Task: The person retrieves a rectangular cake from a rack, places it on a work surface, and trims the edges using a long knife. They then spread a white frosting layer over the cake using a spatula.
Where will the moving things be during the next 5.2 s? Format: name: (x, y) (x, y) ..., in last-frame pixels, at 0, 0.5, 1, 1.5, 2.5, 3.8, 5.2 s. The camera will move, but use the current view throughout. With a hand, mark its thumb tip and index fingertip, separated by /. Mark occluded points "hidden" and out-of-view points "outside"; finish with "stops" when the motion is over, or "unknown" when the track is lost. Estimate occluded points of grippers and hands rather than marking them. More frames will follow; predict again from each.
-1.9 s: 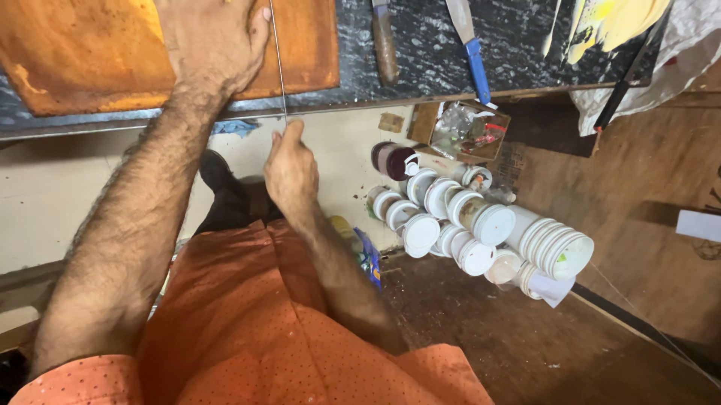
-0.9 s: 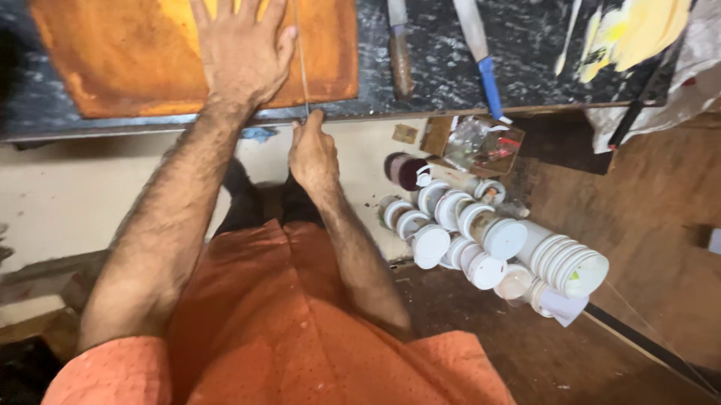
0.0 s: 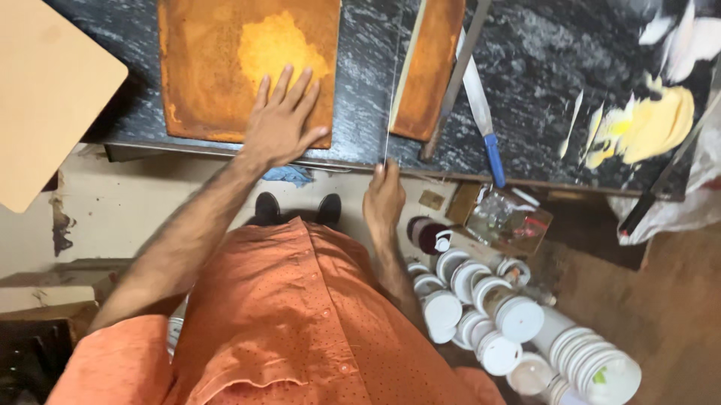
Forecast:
long red-handled knife: (393, 90) (308, 63) (320, 61) (351, 99) (310, 99) (325, 97) (369, 100)
square cake with browned top: (250, 62) (243, 45) (234, 44) (236, 43) (232, 48) (235, 49) (245, 47)
trimmed cake strip: (428, 62) (380, 48) stops
left hand: (324, 130)/(313, 84) (274, 59)/(249, 11) (268, 57)/(245, 7) (301, 58)/(266, 1) (267, 61)/(252, 12) (228, 45)/outside (128, 7)/outside
right hand: (378, 169)/(384, 162) (339, 162)/(334, 134) (327, 152)/(332, 124) (330, 178)/(350, 156) (299, 182)/(310, 157) (313, 178)/(324, 153) (350, 184)/(362, 168)

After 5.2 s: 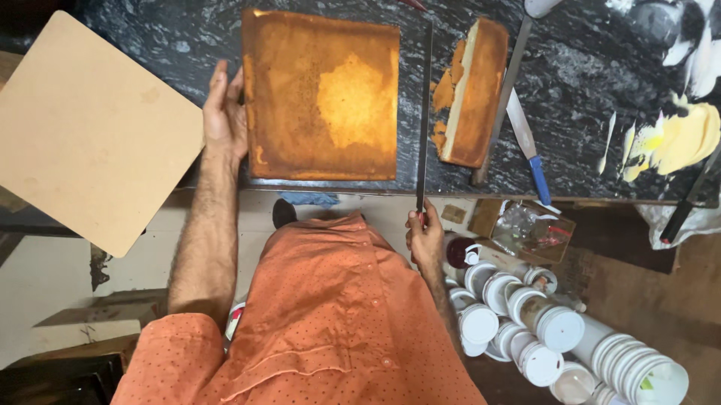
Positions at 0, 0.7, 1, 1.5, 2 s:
long red-handled knife: (425, 135) (434, 140) (438, 143) (441, 149) (431, 168)
square cake with browned top: (321, 98) (336, 87) (338, 100) (335, 92) (345, 96)
left hand: (230, 75)/(247, 62) (307, 76)/(338, 65) (298, 74)/(337, 67) (254, 63)/(297, 68) (284, 108)/(259, 73)
right hand: (411, 213)/(419, 197) (419, 215)/(432, 198) (423, 224)/(435, 207) (421, 230)/(437, 210) (430, 220)/(433, 195)

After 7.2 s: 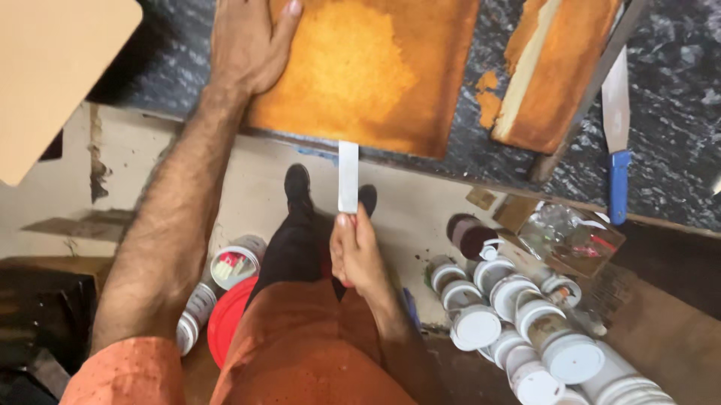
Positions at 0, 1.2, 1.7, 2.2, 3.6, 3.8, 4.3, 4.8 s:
long red-handled knife: (348, 174) (303, 156) (284, 142) (279, 154) (480, 127) (484, 68) (482, 77) (482, 77)
square cake with browned top: (360, 51) (356, 35) (360, 40) (358, 40) (355, 14) stops
square cake board: (45, 62) (45, 62) (45, 62) (45, 62) (45, 62) (15, 17) outside outside
left hand: (297, 1)/outside (253, 11)/outside (252, 13)/outside (244, 30)/outside (184, 60)/(114, 13) (25, 90)/outside outside outside
right hand: (341, 196)/(338, 197) (290, 181)/(287, 187) (272, 170)/(270, 178) (263, 187)/(262, 192) (442, 229)/(451, 214) (451, 205)/(470, 180) (394, 131)/(413, 105) (416, 176)/(435, 151)

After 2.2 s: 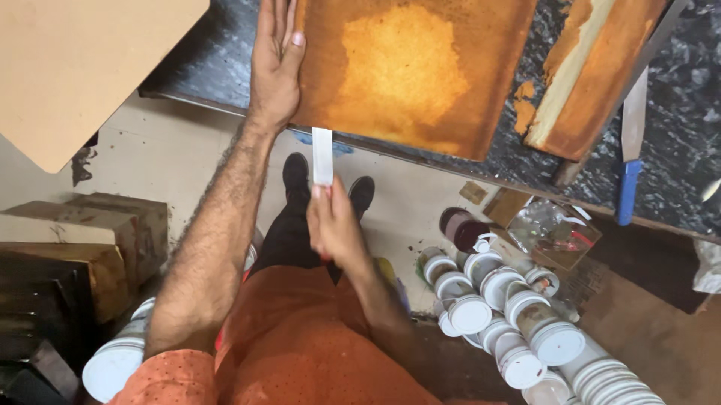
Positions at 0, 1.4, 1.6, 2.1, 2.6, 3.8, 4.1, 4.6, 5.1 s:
long red-handled knife: (322, 155) (510, 137) (517, 82) (520, 92) stops
square cake with browned top: (411, 51) (413, 26) (413, 26) (413, 26) (413, 26) (413, 26) (413, 26) (424, 35) (427, 18)
square cake board: (73, 51) (73, 51) (52, 1) outside outside outside outside stops
left hand: (302, 34)/outside (252, 63)/(195, 13) (77, 82)/outside outside outside outside (22, 89)/(1, 63) outside outside
right hand: (314, 189)/(311, 193) (475, 232)/(482, 218) (483, 209)/(502, 187) (456, 142)/(472, 119) (471, 185)/(488, 162) (506, 133)/(517, 115) (514, 97)/(542, 78) (521, 46)/(519, 57) (484, 59)/(499, 3)

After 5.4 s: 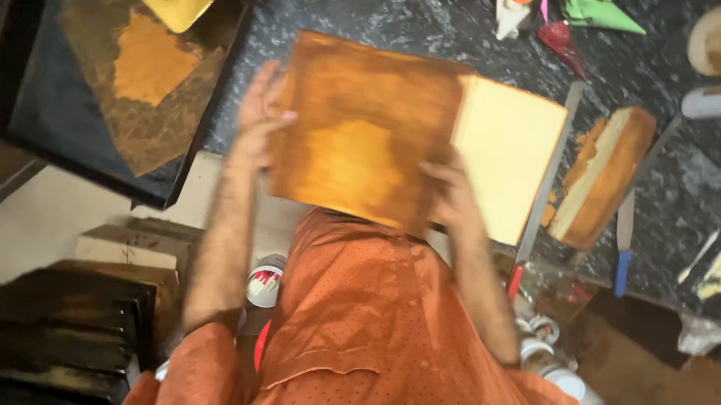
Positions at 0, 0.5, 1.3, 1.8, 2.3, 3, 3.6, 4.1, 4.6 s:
square cake with browned top: (366, 133) (303, 106) (307, 120) stops
blue-handled spatula: (624, 239) (624, 239) (621, 231) (599, 276) outside outside outside (673, 227) (641, 267)
left hand: (295, 119)/(273, 60) (255, 91)/(242, 51) (503, 205)/(507, 155) (532, 234)/(535, 209) (535, 311)/(541, 265) (471, 267)/(477, 248) unknown
right hand: (421, 168)/(428, 129) (369, 145)/(390, 121) (634, 266)/(654, 259) (624, 345)/(639, 330) outside outside outside (682, 261)/(698, 252) (644, 302)/(660, 302)

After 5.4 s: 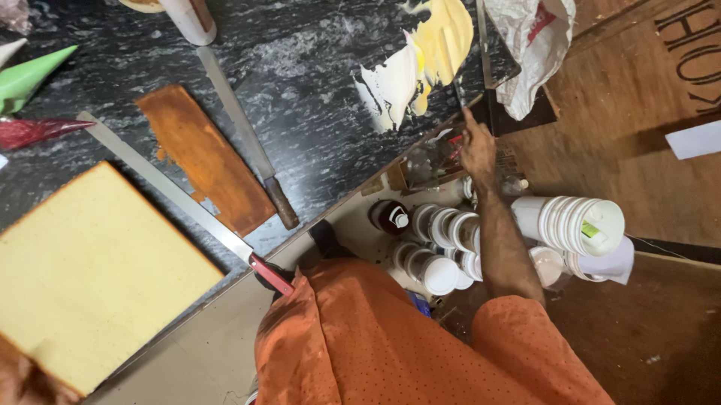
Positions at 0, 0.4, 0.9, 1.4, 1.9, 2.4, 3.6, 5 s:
pale yellow square cake layer: (92, 276) (90, 274) (116, 249) (97, 258) (101, 252) (100, 264) stops
blue-handled spatula: (456, 90) (415, 112) (372, 164) (366, 145) (412, 133) (242, 235) (30, 302) (137, 338)
left hand: (16, 364)/(30, 317) (58, 359)/(84, 308) (104, 292)/(119, 263) (68, 367)/(83, 322) (90, 340)/(54, 315) (52, 382)/outside outside (12, 387)/outside
right hand: (469, 126)/(469, 100) (433, 139)/(433, 118) (391, 194)/(387, 170) (392, 184)/(384, 160) (428, 165)/(429, 141) (270, 278)/(270, 244) (81, 339)/(74, 311) (195, 375)/(187, 353)

